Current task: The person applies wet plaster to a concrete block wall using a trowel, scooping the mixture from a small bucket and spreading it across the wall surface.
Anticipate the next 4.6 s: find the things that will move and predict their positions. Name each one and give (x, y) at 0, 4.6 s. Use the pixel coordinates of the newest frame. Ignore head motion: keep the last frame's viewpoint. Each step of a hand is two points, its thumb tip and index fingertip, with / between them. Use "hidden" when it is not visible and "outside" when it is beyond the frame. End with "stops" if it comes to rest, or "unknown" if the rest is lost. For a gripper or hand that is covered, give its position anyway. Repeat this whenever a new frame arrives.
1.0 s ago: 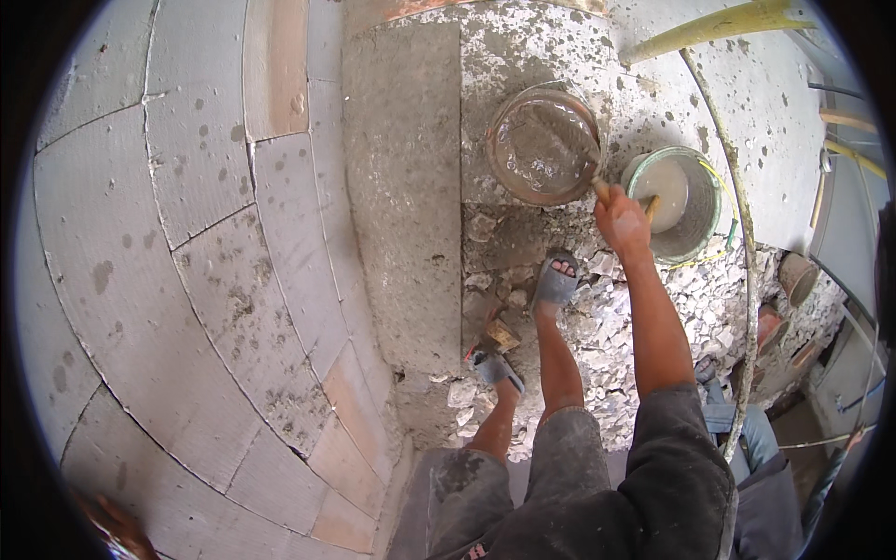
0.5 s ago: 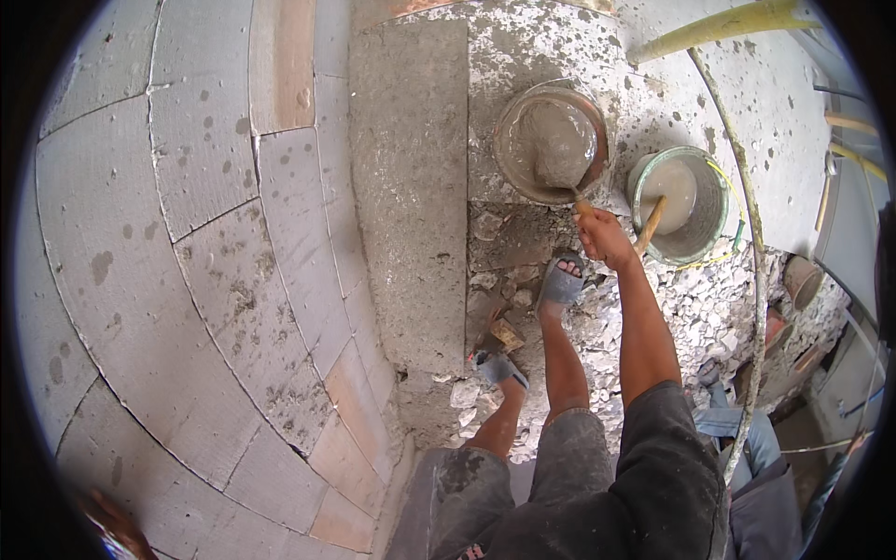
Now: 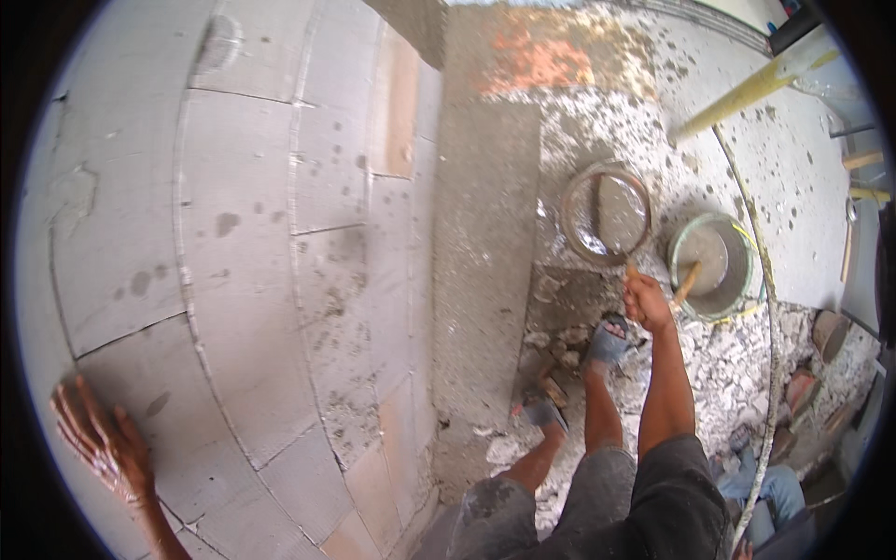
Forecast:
pointed trowel with wooden handle: (623, 235) (555, 200)
right hand: (624, 278)/(625, 285) (520, 234)/(528, 230)

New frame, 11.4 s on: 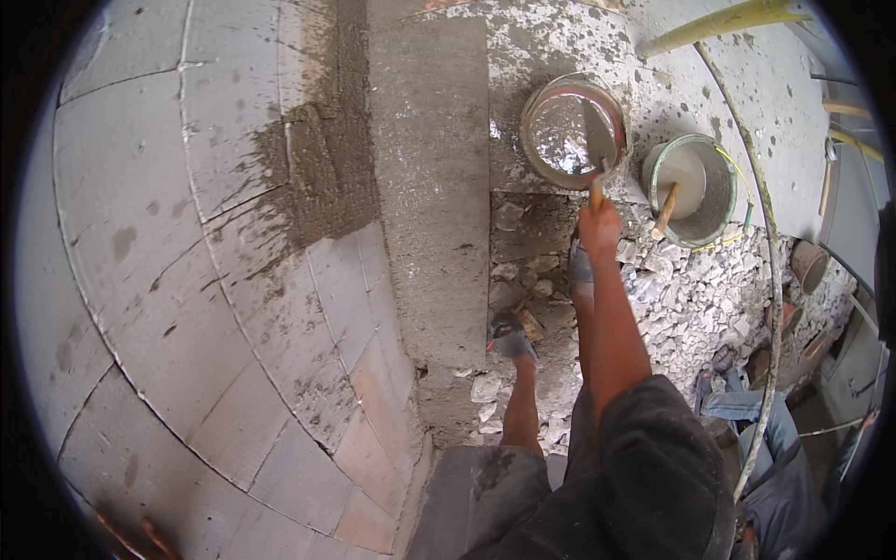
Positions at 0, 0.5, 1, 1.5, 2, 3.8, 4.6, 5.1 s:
pointed trowel with wooden handle: (599, 154) (588, 158) (439, 108) (378, 207) (299, 114) (578, 161) (311, 338) (570, 149)
right hand: (579, 208)/(590, 209) (586, 220)/(585, 221) (430, 178)/(431, 169) (374, 256)/(376, 259) (321, 189)/(326, 186) (580, 222)/(582, 222) (366, 416)/(366, 401) (590, 191)/(597, 197)

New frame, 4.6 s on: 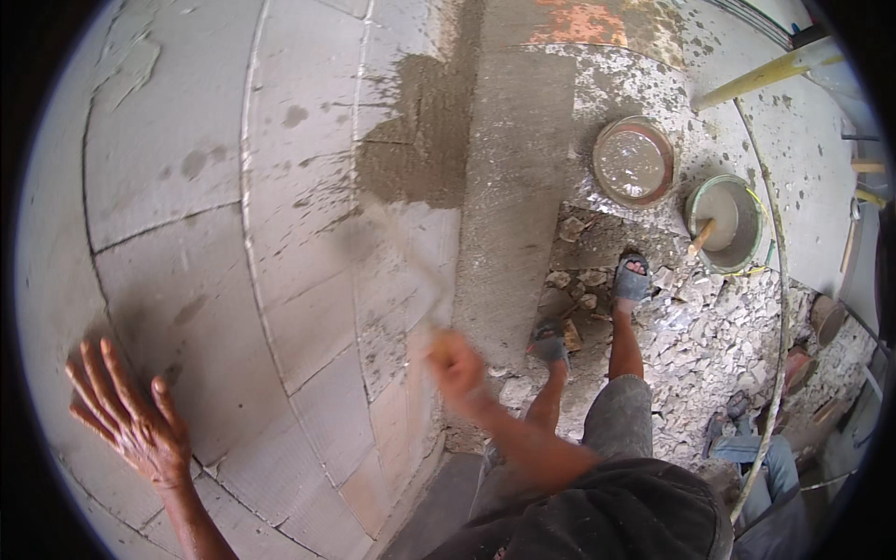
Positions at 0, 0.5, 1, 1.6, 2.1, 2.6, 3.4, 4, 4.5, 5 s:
pointed trowel with wooden handle: (413, 262) (634, 177) (644, 183) (409, 277) (652, 173) (644, 182) (453, 121) (630, 176) (667, 154) (416, 61)
left hand: (149, 371)/(99, 332) (157, 358)/(106, 319) (159, 365)/(104, 327) (165, 374)/(106, 331) (155, 349)/(105, 313) (150, 369)/(99, 333) (170, 388)/(105, 348) (159, 371)/(98, 335) unknown
right hand: (442, 343)/(444, 330) (645, 213)/(650, 220) (641, 235)/(641, 238) (420, 315)/(424, 305) (649, 212)/(655, 213) (639, 239)/(640, 239) (443, 199)/(448, 191) (632, 228)/(632, 228) (650, 217)/(650, 215) (409, 140)/(418, 132)

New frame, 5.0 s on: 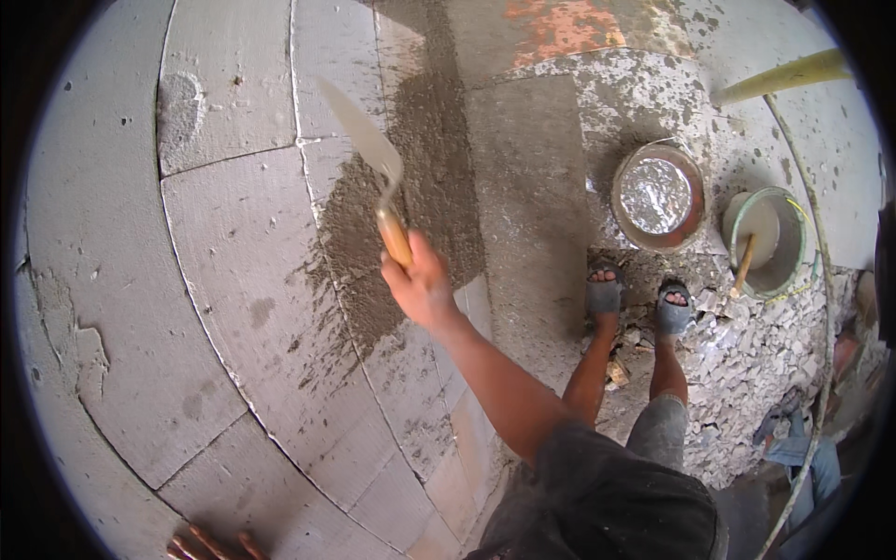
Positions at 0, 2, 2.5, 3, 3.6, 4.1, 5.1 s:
pointed trowel with wooden handle: (378, 161) (629, 211) (663, 213) (697, 151) (446, 157) (661, 214) (347, 199)
right hand: (396, 260)/(404, 246) (632, 285)/(640, 283) (664, 276)/(663, 275) (669, 242)/(671, 238) (468, 277)/(474, 267) (664, 261)/(667, 259) (382, 300)/(391, 289)

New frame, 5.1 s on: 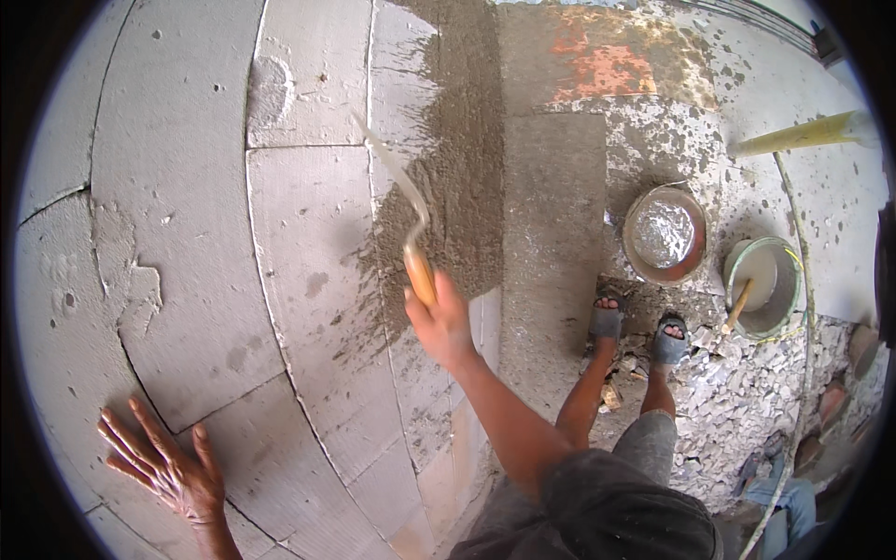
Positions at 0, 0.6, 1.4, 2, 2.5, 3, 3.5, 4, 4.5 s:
pointed trowel with wooden handle: (409, 196) (683, 247) (685, 177) (694, 280) (713, 284) (721, 257) (721, 257) (684, 268) (668, 263)
small reddish-brown plaster bucket: (665, 235) (665, 235) (665, 235) (665, 235) (667, 234) (680, 247) (683, 253) (655, 280) (603, 298)
left hand: (196, 423)/(129, 397) (178, 404)/(132, 386) unknown
right hand: (421, 290)/(430, 281) (672, 287)/(677, 277) (590, 257)/(598, 251) (671, 357)/(676, 351) (695, 342)/(702, 338) (772, 279)/(773, 277) (693, 275)/(697, 264) (702, 307)/(718, 295) (712, 345)/(727, 332)

